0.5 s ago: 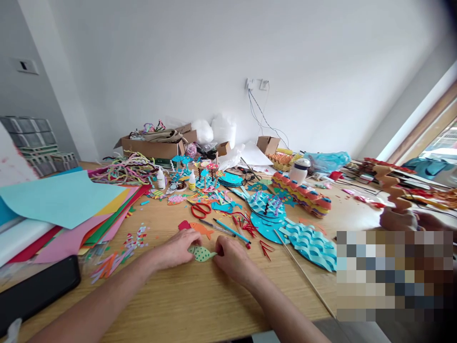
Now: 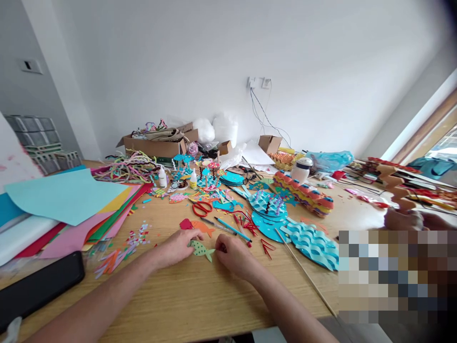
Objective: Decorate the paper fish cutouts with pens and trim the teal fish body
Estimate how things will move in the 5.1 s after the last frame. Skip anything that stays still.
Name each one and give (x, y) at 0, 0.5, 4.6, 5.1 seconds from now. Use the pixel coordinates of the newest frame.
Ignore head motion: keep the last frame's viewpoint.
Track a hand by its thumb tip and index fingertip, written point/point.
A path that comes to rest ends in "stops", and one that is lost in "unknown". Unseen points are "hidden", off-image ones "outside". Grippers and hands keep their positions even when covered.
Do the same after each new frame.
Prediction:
green dotted paper fish: (201, 250) (193, 231) (178, 198) (178, 198)
left hand: (189, 249)/(204, 242) (185, 235)/(197, 228) unknown
right hand: (223, 253)/(216, 253) (209, 240)/(206, 236) (141, 310)/(137, 312) (142, 320)/(139, 311)

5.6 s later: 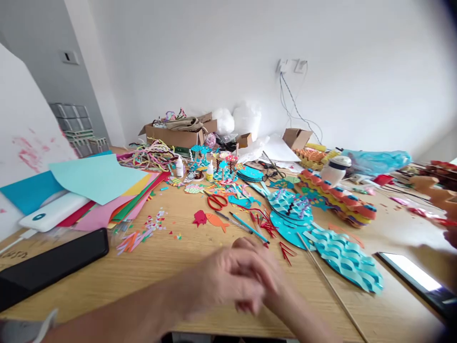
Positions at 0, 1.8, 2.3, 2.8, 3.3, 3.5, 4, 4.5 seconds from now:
orange paper fish: (216, 221) (216, 220) (218, 218) (215, 220) (216, 236) stops
right hand: (235, 260)/(232, 262) (224, 223)/(221, 221) (223, 226)/(221, 224) (222, 222)/(224, 226) (223, 219)/(228, 222) (242, 201)/(238, 201) (265, 220)/(263, 227) (255, 222)/(255, 225)

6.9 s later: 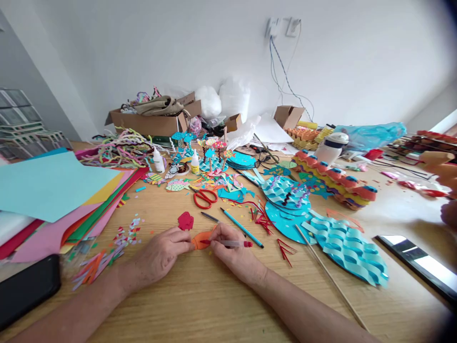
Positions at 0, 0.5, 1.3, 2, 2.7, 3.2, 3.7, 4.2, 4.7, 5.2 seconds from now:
red pen with translucent barrel: (228, 243) (225, 247) (224, 245) (250, 230) (222, 233) (223, 242) (222, 239) stops
left hand: (180, 245)/(198, 250) (182, 247)/(200, 251) (181, 253)/(198, 254) (180, 253)/(199, 253) (180, 254)/(199, 250) stops
right hand: (212, 243)/(212, 245) (210, 245)/(208, 246) (208, 244)/(206, 244) (229, 220)/(229, 222) (209, 236)/(207, 235) (207, 237)/(204, 238) stops

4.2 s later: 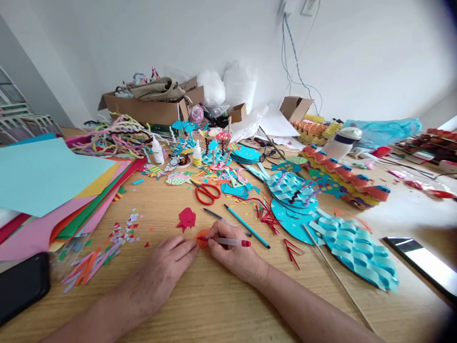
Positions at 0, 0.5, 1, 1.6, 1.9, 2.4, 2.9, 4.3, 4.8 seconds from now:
red pen with translucent barrel: (226, 241) (225, 241) (224, 240) (227, 239) (226, 239) (227, 237) (230, 234) (229, 235) (231, 233)
right hand: (212, 241)/(210, 244) (213, 241)/(210, 244) (211, 239)/(207, 241) (214, 240)/(210, 242) (214, 240)/(209, 242) (214, 237)/(211, 239) (217, 234)/(215, 235) stops

